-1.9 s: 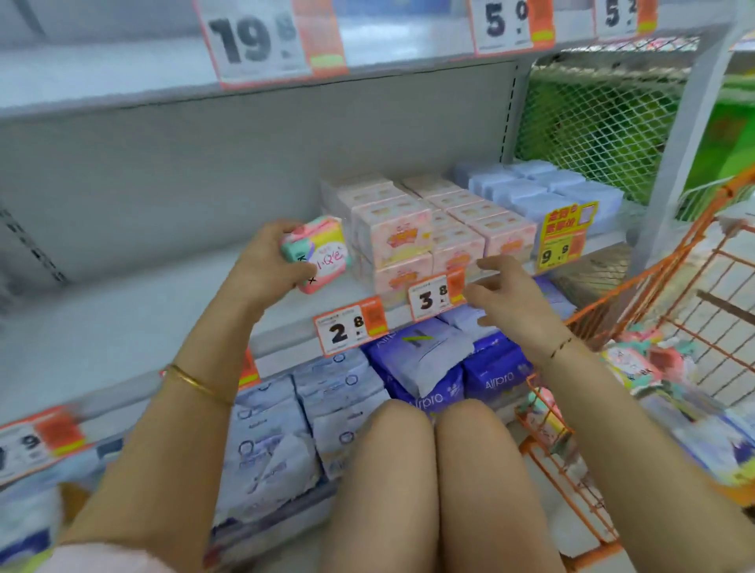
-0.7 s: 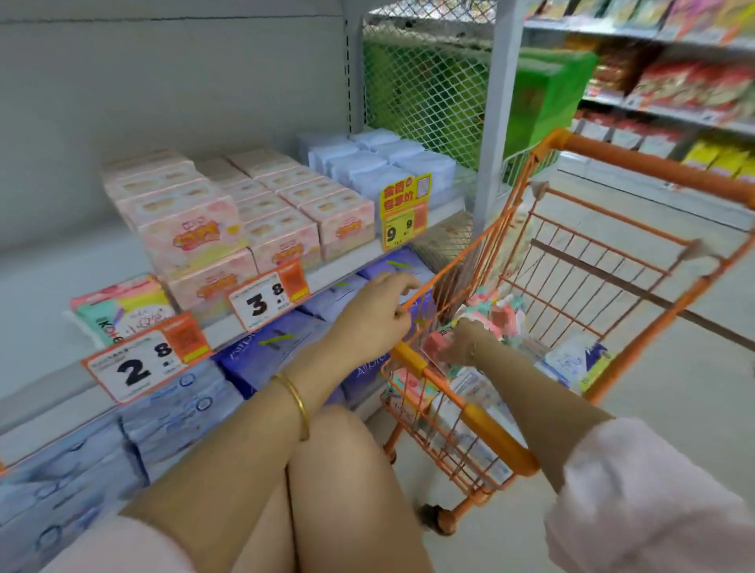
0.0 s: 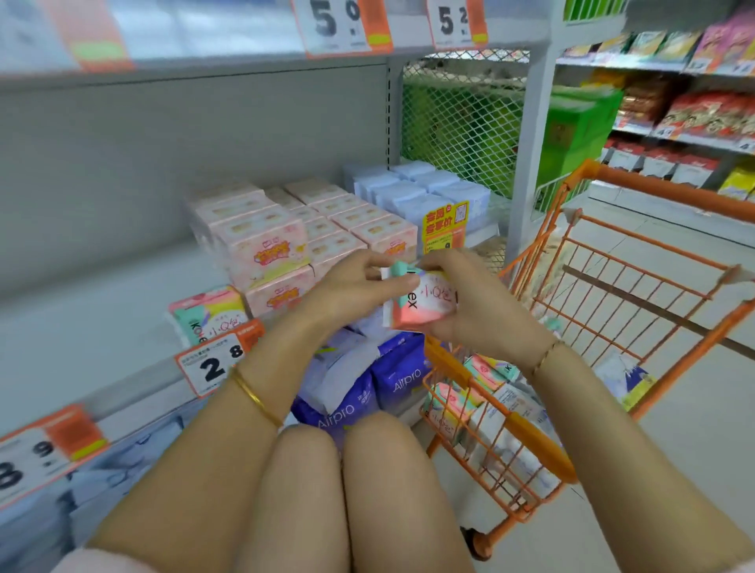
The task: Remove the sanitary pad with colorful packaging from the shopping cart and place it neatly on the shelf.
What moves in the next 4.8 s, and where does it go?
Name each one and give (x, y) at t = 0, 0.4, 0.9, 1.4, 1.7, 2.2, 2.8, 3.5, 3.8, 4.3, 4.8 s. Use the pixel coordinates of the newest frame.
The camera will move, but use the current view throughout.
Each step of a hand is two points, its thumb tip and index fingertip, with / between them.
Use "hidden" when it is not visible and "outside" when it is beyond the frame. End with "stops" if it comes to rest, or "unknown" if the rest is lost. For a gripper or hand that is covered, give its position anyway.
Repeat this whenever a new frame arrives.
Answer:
colorful Kotex pad pack: (420, 298) (147, 262) (193, 285) stops
colorful Kotex pad pack: hidden hidden hidden hidden (504, 352) (491, 357) (449, 404) (386, 333) (265, 317) (98, 244) (183, 266)
left hand: (421, 274)/(405, 265) (136, 258)/(117, 223) (180, 296)/(177, 273) (256, 251)/(268, 224) (450, 306)/(459, 288) (450, 315)/(446, 309) (424, 343)/(421, 340) (377, 292)/(396, 339) (266, 310)/(272, 298) (108, 254)/(71, 229) (176, 276)/(176, 265)
right hand: (417, 332)/(419, 267) (297, 311)/(310, 240) (318, 309)/(332, 246) (376, 306)/(388, 261) (500, 316)/(499, 310) (488, 361)/(505, 351) (424, 378)/(463, 379) (405, 348)/(386, 302) (290, 328)/(284, 259) (233, 335)/(230, 299) (256, 328)/(251, 306)

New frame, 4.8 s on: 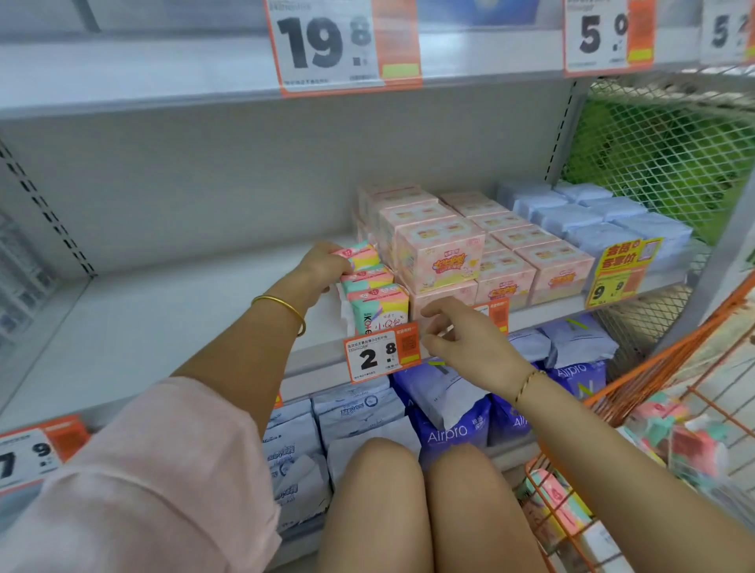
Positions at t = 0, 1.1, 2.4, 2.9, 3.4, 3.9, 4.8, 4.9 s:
colorful Kotex pad pack: hidden (719, 449) (519, 319) (357, 278) (327, 230) (354, 245) stops
left hand: (352, 266)/(351, 256) (624, 369)/(633, 346) (515, 335)/(496, 302) (354, 268)/(353, 225) (324, 237)/(307, 220) (342, 249)/(343, 238) (636, 384)/(657, 357) (626, 387)/(648, 357)
right hand: (424, 331)/(419, 308) (693, 383)/(691, 389) (555, 281)/(540, 294) (378, 290)/(369, 230) (397, 311)/(373, 289) (396, 313)/(371, 288) (701, 411)/(694, 399) (673, 421)/(682, 393)

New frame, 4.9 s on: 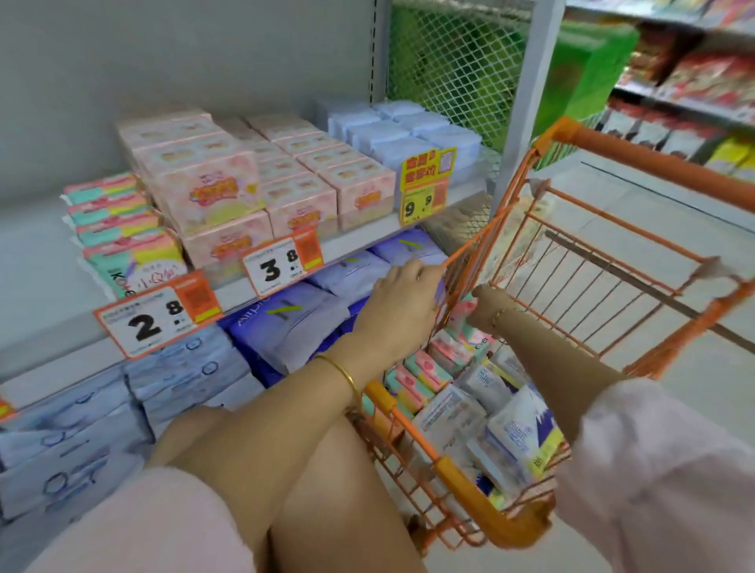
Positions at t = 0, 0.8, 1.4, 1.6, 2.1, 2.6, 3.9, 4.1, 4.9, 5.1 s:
colorful Kotex pad pack: (465, 312) (475, 294) (155, 257) outside (58, 155) (105, 176) (95, 178) stops
colorful Kotex pad pack: hidden hidden hidden hidden hidden hidden (443, 345) (444, 338) (241, 250) (146, 255)
left hand: (422, 295)/(440, 263) (450, 273)/(446, 257) (139, 258)/(146, 212) outside (55, 162)/(30, 138) (79, 173)/(80, 160) (431, 294)/(444, 258) (436, 294)/(448, 257) (222, 270)/(252, 232) (100, 261)/(177, 230)
right hand: (474, 315)/(482, 289) (457, 247)/(477, 273) (163, 256)/(170, 202) (91, 242)/(73, 186) (116, 241)/(122, 233) (103, 240)/(115, 231) (445, 355)/(455, 341) (441, 333)/(452, 319) (293, 181)/(285, 217) (174, 217)/(176, 212)

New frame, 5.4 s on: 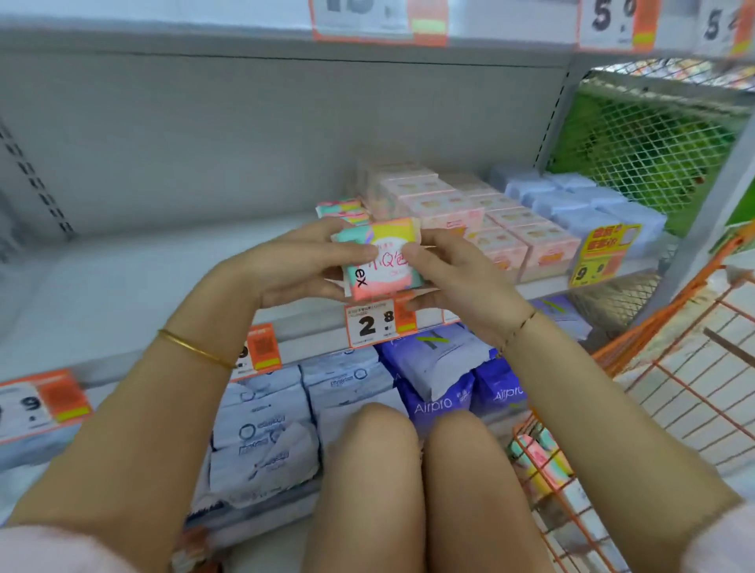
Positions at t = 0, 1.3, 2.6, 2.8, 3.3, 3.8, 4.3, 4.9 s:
colorful Kotex pad pack: (379, 258) (339, 193) stops
colorful Kotex pad pack: hidden hidden (616, 416) (602, 413) (643, 409) (542, 281) (315, 168) (329, 173)
left hand: (383, 262)/(387, 243) (325, 188)/(332, 198) (616, 347)/(633, 334) (616, 346)/(636, 334) (630, 346)/(643, 339) (562, 298)/(525, 238) (316, 173)/(296, 153) (317, 181)/(316, 158)
right hand: (403, 245)/(395, 241) (368, 274)/(363, 259) (633, 399)/(636, 396) (612, 420)/(628, 402) (621, 367)/(653, 364) (543, 255)/(541, 267) (349, 233)/(338, 223) (353, 244)/(337, 226)

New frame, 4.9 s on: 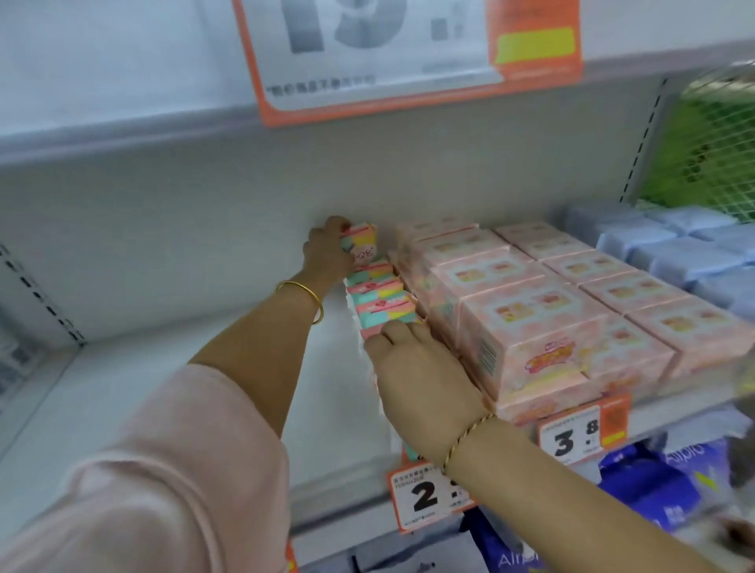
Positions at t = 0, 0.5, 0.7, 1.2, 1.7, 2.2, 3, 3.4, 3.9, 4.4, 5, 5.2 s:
colorful Kotex pad pack: (360, 245) (366, 262) stops
colorful Kotex pad pack: outside outside outside outside outside outside (527, 538) (550, 546) (498, 522) (412, 374) (445, 373) (447, 372)
left hand: (347, 256)/(344, 227) (344, 249)/(343, 238) (364, 253)/(356, 229) outside outside outside outside/(501, 453) outside/(476, 404) (462, 501)/(441, 431) (410, 377)/(384, 316) (451, 372)/(432, 309) (452, 392)/(421, 299)
right hand: (394, 362)/(370, 332) (393, 360)/(370, 328) (436, 398)/(396, 353) outside outside outside (539, 562)/(543, 464) outside/(619, 460) (545, 549)/(539, 478) (497, 527)/(492, 459) (574, 514)/(557, 455) (608, 518)/(587, 456)

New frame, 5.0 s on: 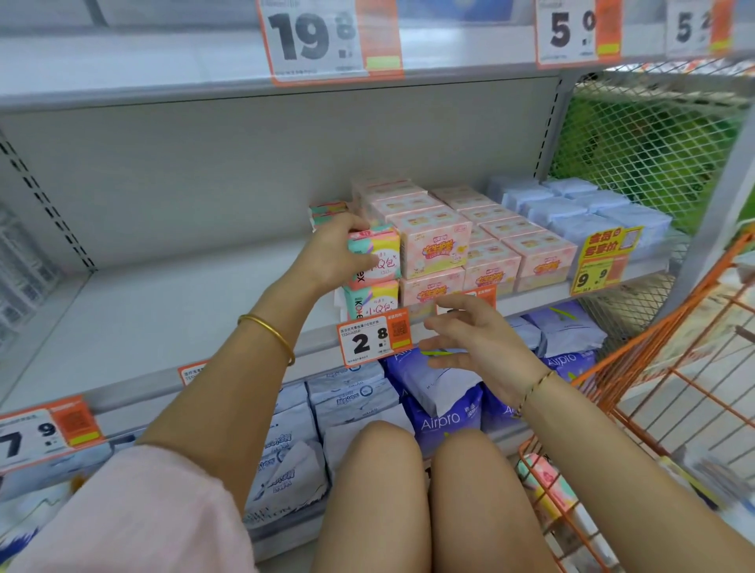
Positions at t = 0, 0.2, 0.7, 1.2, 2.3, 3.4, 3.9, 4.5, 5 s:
colorful Kotex pad pack: (589, 465) (589, 465) (589, 465) (589, 465) (497, 327) (356, 225) stops
left hand: (376, 257)/(367, 222) (377, 271)/(361, 217) (502, 317)/(510, 266) (569, 387)/(574, 347) (489, 343)/(490, 287) (333, 234)/(348, 217) (322, 214)/(310, 193) (600, 370)/(621, 345) (595, 375)/(609, 349)
right hand: (434, 320)/(434, 301) (452, 321)/(451, 300) (578, 349)/(575, 351) (592, 435)/(591, 439) (493, 328)/(493, 285) (384, 280)/(370, 229) (428, 283)/(419, 249) (587, 448)/(633, 465) (560, 461)/(565, 472)

